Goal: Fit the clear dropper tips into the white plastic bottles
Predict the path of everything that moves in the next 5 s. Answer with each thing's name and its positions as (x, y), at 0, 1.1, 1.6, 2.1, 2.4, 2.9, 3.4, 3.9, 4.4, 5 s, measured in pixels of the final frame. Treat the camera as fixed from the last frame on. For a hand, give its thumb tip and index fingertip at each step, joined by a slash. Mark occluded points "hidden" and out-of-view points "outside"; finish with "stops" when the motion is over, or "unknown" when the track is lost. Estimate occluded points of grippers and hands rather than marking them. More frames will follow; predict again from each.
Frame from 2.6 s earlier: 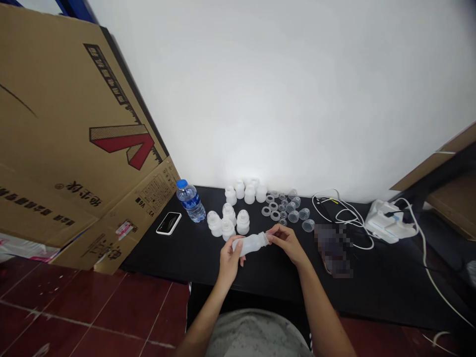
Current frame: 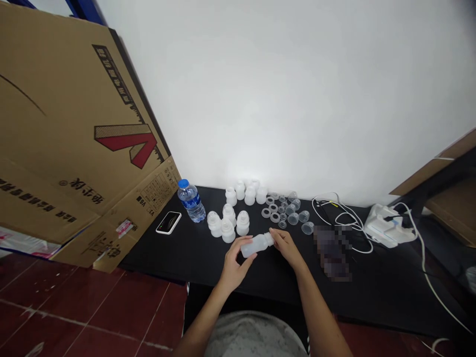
clear dome cap: (307, 228) (307, 228) (307, 228) (307, 228) (307, 228) (307, 228) (305, 227) (295, 227) (282, 228) (270, 234)
left hand: (254, 253)/(252, 243) (253, 253)/(251, 243) (255, 254)/(251, 242) (256, 257)/(252, 245) (255, 253)/(253, 243) (257, 253)/(256, 243) (253, 249)/(251, 243) (243, 244)/(253, 255) (251, 247)/(250, 242) (253, 249)/(251, 241)
right hand: (270, 229)/(276, 242) (271, 229)/(278, 243) (273, 228)/(276, 242) (266, 230)/(273, 244) (270, 228)/(267, 237) (272, 227)/(270, 238) (302, 225)/(303, 218) (294, 224)/(295, 219) (287, 222)/(288, 223) (276, 229)/(273, 229)

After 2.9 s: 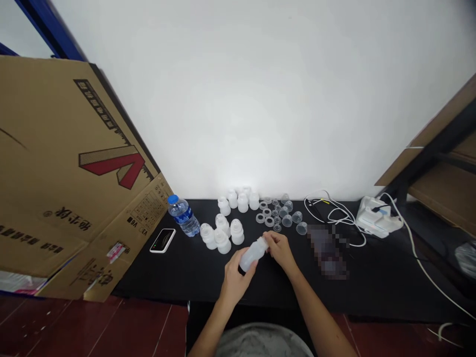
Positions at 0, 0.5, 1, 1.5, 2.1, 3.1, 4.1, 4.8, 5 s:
white plastic bottle: (253, 255) (247, 253) (245, 254) (248, 253) (247, 254) (245, 255) (249, 251) (235, 247) (234, 248)
clear dome cap: (301, 228) (298, 229) (289, 229) (275, 232) (264, 239) (260, 242) (254, 239) (234, 241) (234, 242)
left hand: (253, 261)/(251, 251) (248, 256)/(246, 251) (237, 253)/(249, 263) (246, 255)/(246, 251) (248, 257)/(246, 249) (247, 258)/(241, 252) (251, 263)/(247, 245) (238, 255)/(231, 245) (237, 262)/(229, 252)
right hand: (265, 232)/(265, 243) (295, 226)/(295, 219) (288, 227)/(288, 222) (280, 225)/(282, 226) (268, 233)/(267, 234) (264, 238)/(267, 241) (251, 257)/(257, 230) (272, 232)/(271, 224) (273, 232)/(273, 221)

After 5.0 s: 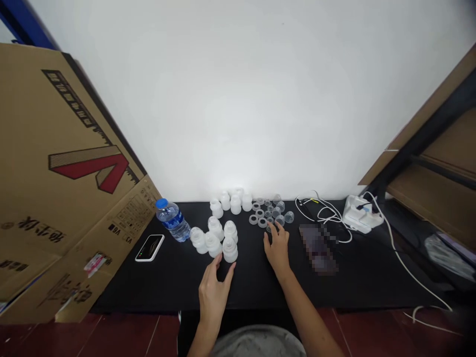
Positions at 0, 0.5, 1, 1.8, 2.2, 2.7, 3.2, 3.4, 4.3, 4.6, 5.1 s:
translucent screw ring: (263, 223) (264, 230) (265, 233) (255, 245) (254, 243) (253, 244) (255, 245) (256, 245) (255, 247) stops
clear dropper tip: (270, 228) (270, 230) (269, 231) (263, 233) (259, 240) (255, 243) stops
left hand: (232, 265)/(223, 256) (247, 276)/(251, 271) (261, 239)/(266, 231) (258, 249)/(257, 251) (256, 247)/(251, 238) (252, 245)/(254, 236) (255, 248)/(259, 242) (255, 248)/(259, 241) (254, 247)/(257, 242) (249, 244)/(254, 239) (253, 248)/(260, 243)
right hand: (267, 232)/(266, 222) (267, 236)/(264, 231) (269, 239)/(262, 231) (264, 233)/(265, 230) (259, 245)/(256, 238) (258, 244)/(255, 238) (257, 245)/(258, 244) (257, 246)/(259, 244) (257, 248)/(257, 247) (263, 235)/(259, 234) (248, 205)/(247, 197)

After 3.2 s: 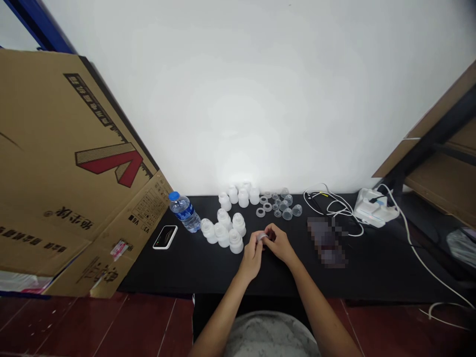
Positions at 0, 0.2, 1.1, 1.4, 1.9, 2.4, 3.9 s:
white plastic bottle: (254, 195) (254, 195) (254, 195) (254, 195) (253, 196) (267, 210) (263, 245)
translucent screw ring: (263, 237) (263, 237) (262, 239) (260, 238) (261, 241) (263, 239) (274, 237)
clear dropper tip: (263, 236) (264, 236) (263, 238) (261, 237) (264, 236) (267, 235) (278, 234)
right hand: (264, 237)/(265, 236) (264, 238)/(266, 236) (264, 240)/(265, 238) (270, 227)/(266, 227) (255, 198)/(254, 190) (272, 227)/(275, 218) (280, 228)/(273, 230)

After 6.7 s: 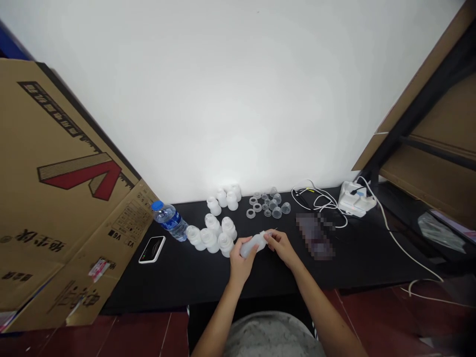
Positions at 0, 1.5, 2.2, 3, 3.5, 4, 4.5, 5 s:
white plastic bottle: (253, 246) (251, 242) (255, 247) (255, 244) (256, 242) (262, 232) (250, 234) (239, 236)
translucent screw ring: (263, 238) (252, 228) (261, 234) (260, 232) (259, 230) (265, 222) (249, 232) (239, 233)
clear dropper tip: hidden (253, 221) (263, 228) hidden hidden hidden hidden hidden
clear dome cap: (277, 212) (264, 226) (265, 223) (262, 226) (261, 225) (267, 217) (249, 229) (238, 231)
left hand: (256, 244)/(252, 240) (252, 241)/(243, 228) (258, 246)/(254, 232) (257, 244)/(253, 232) unknown
right hand: (264, 234)/(261, 238) (261, 231)/(259, 222) (267, 215)/(261, 212) (264, 226)/(261, 221) (259, 223)/(260, 222) (261, 228)/(258, 221) (248, 244)/(249, 235) (242, 247)/(241, 237)

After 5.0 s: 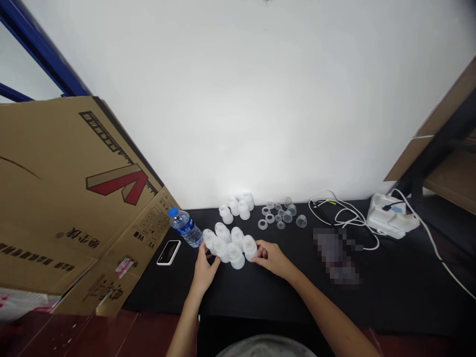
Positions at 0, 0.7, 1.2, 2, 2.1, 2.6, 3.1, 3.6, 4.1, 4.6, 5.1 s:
white plastic bottle: (250, 248) (239, 247) stops
translucent screw ring: (249, 245) (237, 243) stops
clear dome cap: (248, 242) (236, 240) stops
translucent screw ring: (263, 224) (264, 224) (261, 243) (261, 243) (264, 245) (264, 238) (265, 239) (266, 241) (266, 239) (265, 239) (263, 242)
clear dropper tip: (280, 225) (280, 225) (281, 225) (272, 241) (273, 238) (276, 236) (275, 238) (270, 241) (269, 239) stops
left hand: (218, 254)/(208, 238) (218, 284)/(220, 281) (243, 279)/(247, 272) (262, 255)/(263, 241) (266, 250)/(267, 244) (261, 236)/(265, 241) (260, 235)/(264, 235) (264, 237)/(268, 237) (268, 241)/(268, 236) (266, 239)/(266, 238) (267, 241)/(263, 241)
right hand: (251, 260)/(251, 249) (268, 239)/(263, 226) (281, 229)/(278, 220) (272, 243)/(270, 236) (273, 238)/(272, 235) (274, 230)/(277, 236) (275, 228)/(278, 240) (268, 236)/(272, 236) (270, 240)/(271, 237) (267, 242)/(270, 240) (267, 246)/(269, 244)

